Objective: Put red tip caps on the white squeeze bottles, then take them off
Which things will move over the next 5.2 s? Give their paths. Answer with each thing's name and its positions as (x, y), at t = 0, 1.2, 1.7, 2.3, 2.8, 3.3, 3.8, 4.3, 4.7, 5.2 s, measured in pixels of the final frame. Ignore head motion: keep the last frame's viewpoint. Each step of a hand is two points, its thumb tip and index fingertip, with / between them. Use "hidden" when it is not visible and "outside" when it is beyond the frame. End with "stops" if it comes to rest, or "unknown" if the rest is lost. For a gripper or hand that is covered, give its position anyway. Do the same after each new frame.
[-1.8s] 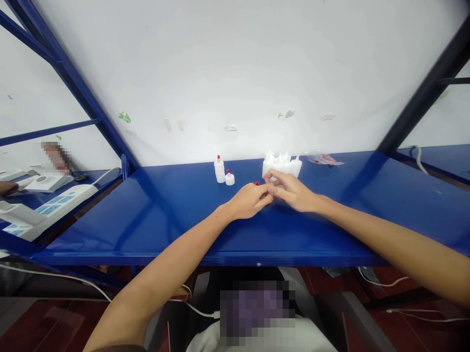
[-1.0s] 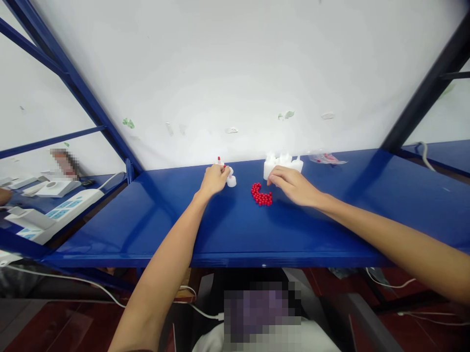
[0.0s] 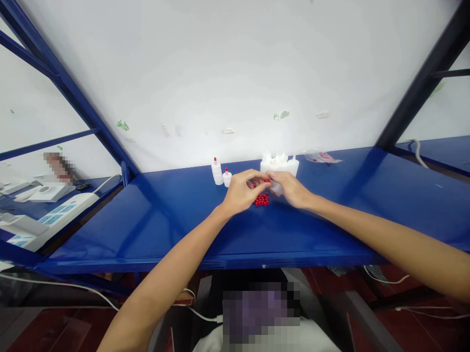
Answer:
white squeeze bottle: (276, 186) (257, 170) (227, 176) (227, 177) (227, 178) (227, 178) (227, 178) (227, 178) (228, 176) (227, 174)
red tip cap: (267, 180) (249, 166) (223, 162) (224, 165) (226, 168) (226, 168) (226, 168) (225, 163) (225, 160) (223, 157)
left hand: (271, 184)/(270, 180) (252, 168)/(249, 169) (226, 165)/(225, 166) (238, 172)/(242, 171) (265, 184)/(269, 176) (270, 193)/(273, 195) (266, 180)/(264, 179) (221, 159)/(220, 153) (227, 163)/(227, 159) (224, 160)/(224, 155)
right hand: (269, 171)/(272, 188) (267, 176)/(265, 181) (274, 180)/(272, 185) (269, 195)/(265, 194) (265, 178)/(265, 183) (272, 193)/(260, 184) (270, 179)/(262, 168) (292, 158)/(291, 159) (295, 160)/(296, 162) (290, 159)/(298, 169)

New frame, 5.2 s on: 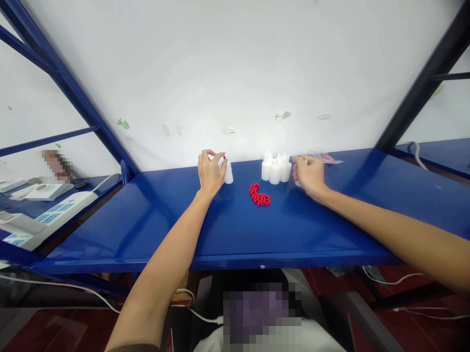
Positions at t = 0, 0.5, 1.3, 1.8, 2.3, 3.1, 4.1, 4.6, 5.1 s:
white squeeze bottle: (297, 173) (282, 185) (277, 183) (276, 183) (276, 182) (275, 182) (274, 179) (260, 178) (257, 180)
red tip cap: hidden hidden hidden hidden hidden hidden (242, 188) (244, 177) (248, 179)
left hand: (225, 159)/(225, 154) (267, 193)/(273, 190) (248, 187)/(264, 187) (247, 186)/(264, 187) (242, 186)/(256, 187) (244, 191)/(251, 189) (241, 191)/(248, 189) (244, 181)/(246, 180) (250, 182)/(251, 177)
right hand: (292, 159)/(300, 169) (275, 181)/(273, 179) (272, 184)/(269, 186) (271, 182)/(268, 186) (271, 182)/(269, 186) (270, 184)/(268, 188) (268, 182)/(266, 185) (253, 181)/(253, 184) (251, 184)/(253, 185)

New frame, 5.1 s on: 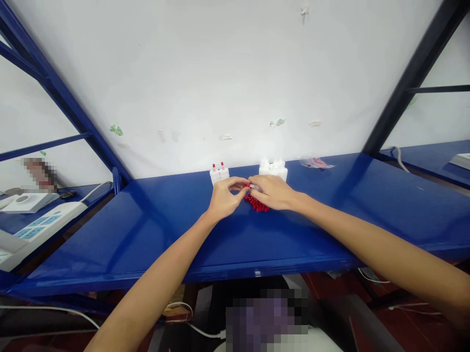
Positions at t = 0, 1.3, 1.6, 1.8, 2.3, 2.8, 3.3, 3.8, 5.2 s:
white squeeze bottle: (256, 187) (232, 192) stops
red tip cap: (248, 186) (231, 187) hidden hidden hidden hidden hidden hidden hidden
left hand: (249, 189)/(251, 184) (227, 189)/(231, 181) (242, 184)/(245, 181) (248, 190)/(254, 185) (248, 191)/(256, 185) (251, 191)/(253, 184) (257, 193)/(259, 190) (229, 178)/(227, 179) (253, 194)/(260, 184)
right hand: (250, 190)/(252, 192) (249, 184)/(248, 180) (253, 193)/(247, 177) (253, 193)/(246, 176) (254, 194)/(246, 175) (253, 190)/(245, 180) (254, 190)/(250, 185) (256, 180)/(251, 175) (257, 196)/(247, 180)

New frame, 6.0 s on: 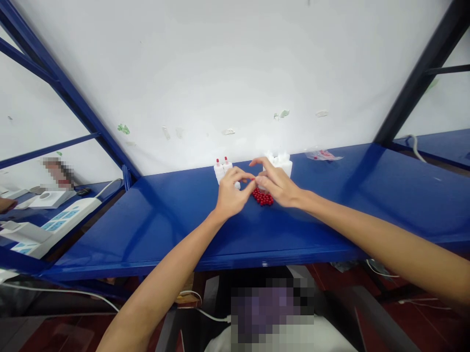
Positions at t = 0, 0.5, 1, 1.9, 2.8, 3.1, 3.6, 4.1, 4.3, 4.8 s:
white squeeze bottle: hidden hidden hidden (267, 176) (278, 177) (277, 175) (273, 177) (272, 179) (272, 178) (266, 186)
red tip cap: hidden hidden hidden hidden hidden hidden hidden (248, 193) (251, 190) (259, 179)
left hand: (254, 179)/(253, 180) (232, 171)/(229, 172) (231, 174)/(233, 173) (245, 193)/(253, 187) (251, 194)/(254, 191) (250, 194)/(252, 191) (250, 194)/(251, 193) (247, 194)/(250, 194) (244, 186)/(250, 181) (260, 181)/(259, 179)
right hand: (260, 180)/(251, 170) (268, 183)/(262, 181) (267, 179)/(262, 179) (258, 179)/(259, 170) (271, 163)/(277, 170) (272, 162)/(274, 170) (266, 166)/(266, 175) (264, 168)/(264, 177) (264, 168)/(262, 178) (260, 173)/(264, 192)

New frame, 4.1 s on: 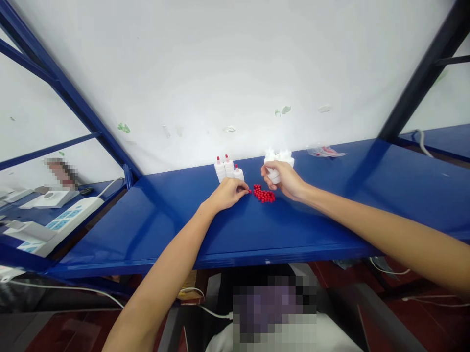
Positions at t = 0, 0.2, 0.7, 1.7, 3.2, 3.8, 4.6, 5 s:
white squeeze bottle: (273, 176) (273, 176) (267, 183) hidden (270, 177) (264, 174) (257, 171) (238, 173)
red tip cap: (249, 191) (252, 187) (260, 176) hidden hidden hidden (250, 167) (234, 158)
left hand: (248, 191)/(251, 192) (245, 184)/(251, 179) (260, 179)/(260, 176) (267, 187)/(264, 185) (269, 169)/(267, 165) (269, 176)/(275, 171) (252, 168)/(253, 167) (234, 157)/(235, 157)
right hand: (265, 165)/(265, 175) (265, 165)/(263, 175) (260, 170)/(265, 190) (257, 182)/(265, 192) (265, 167)/(258, 165) (270, 175)/(263, 168) (263, 166)/(260, 159) (291, 144)/(288, 143)

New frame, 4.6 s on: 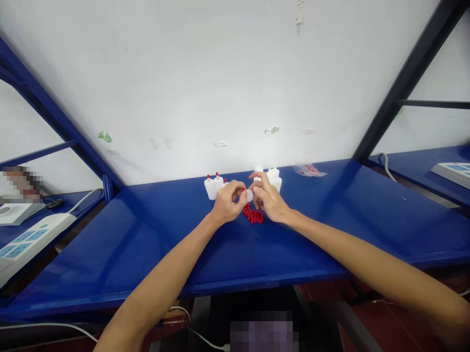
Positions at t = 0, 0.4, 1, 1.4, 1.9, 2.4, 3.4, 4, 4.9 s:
white squeeze bottle: (248, 196) (228, 193) stops
white squeeze bottle: hidden (275, 186) (266, 189) (264, 191) (258, 199) (253, 196) (255, 206) (257, 209) (222, 207)
red tip cap: (241, 191) (225, 178) (223, 174) (226, 177) stops
red tip cap: hidden (240, 211) (240, 211) (240, 211) (240, 211) (242, 210) (245, 205) (234, 203) (220, 200)
left hand: (243, 191)/(244, 189) (225, 177)/(226, 176) (224, 176)/(225, 176) (227, 177)/(228, 178) (228, 184)/(228, 183) (242, 213)/(237, 215) (249, 209)/(249, 208) (252, 211)/(249, 213) (224, 204)/(216, 208)
right hand: (254, 191)/(250, 183) (280, 169)/(276, 167) (268, 179)/(269, 177) (266, 183)/(267, 184) (255, 192)/(255, 189) (247, 195)/(247, 196) (247, 206)/(251, 208) (247, 208)/(250, 211) (257, 197)/(257, 204)

